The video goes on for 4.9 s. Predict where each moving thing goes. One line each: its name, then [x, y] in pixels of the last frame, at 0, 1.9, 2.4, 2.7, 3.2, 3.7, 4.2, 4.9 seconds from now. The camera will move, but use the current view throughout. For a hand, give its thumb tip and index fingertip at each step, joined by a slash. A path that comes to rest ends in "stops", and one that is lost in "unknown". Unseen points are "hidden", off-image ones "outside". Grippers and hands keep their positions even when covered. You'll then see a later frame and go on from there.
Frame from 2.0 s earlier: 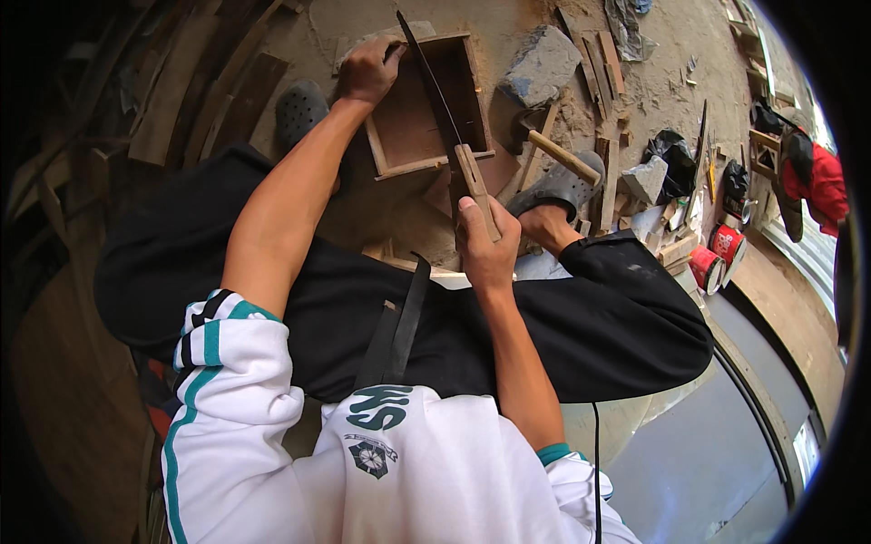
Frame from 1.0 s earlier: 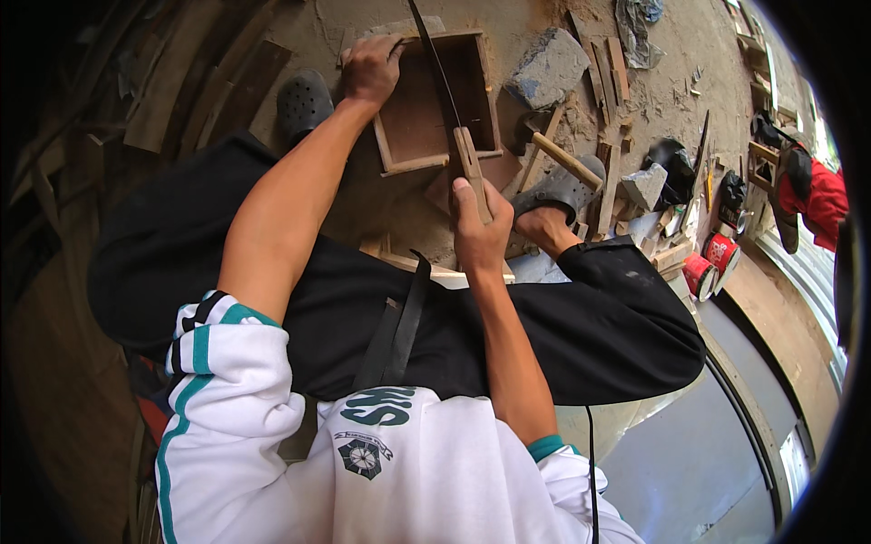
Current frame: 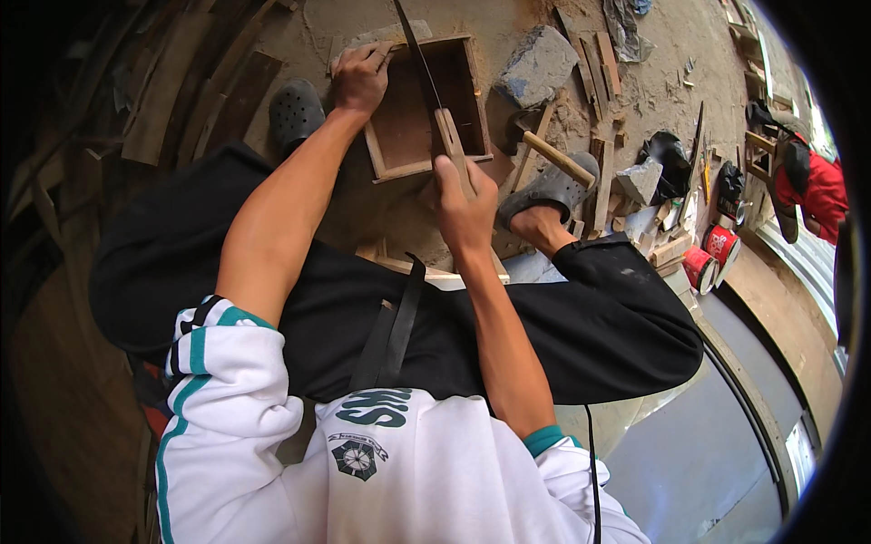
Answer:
hand saw with wooden handle: [440, 109] [435, 85] [435, 91] [435, 90] [435, 82] [426, 77] [513, 128] [442, 155]
left hand: [387, 57]/[389, 47] [390, 55]/[391, 44] [390, 54]/[388, 44] [389, 55]/[387, 45] [390, 56]/[389, 46] [391, 53]/[390, 43] [403, 46]/[399, 36] [393, 48]/[396, 37]
right hand: [444, 166]/[441, 186] [457, 117]/[450, 142] [456, 120]/[450, 144] [461, 119]/[452, 147] [458, 113]/[452, 138] [446, 107]/[442, 132] [509, 183]/[505, 203] [438, 225]/[451, 230]

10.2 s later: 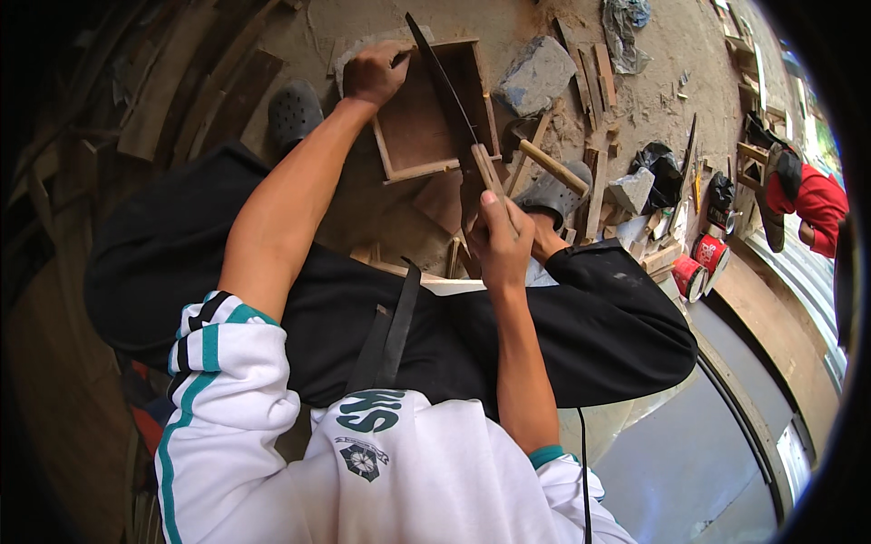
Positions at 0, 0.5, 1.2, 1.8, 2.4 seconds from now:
hand saw with wooden handle: [471, 144] [467, 146] [447, 105] [441, 95] [439, 87]
right hand: [489, 194]/[482, 224] [484, 184]/[481, 215] [466, 142]/[455, 172] [459, 127]/[449, 156] [449, 115]/[440, 140]

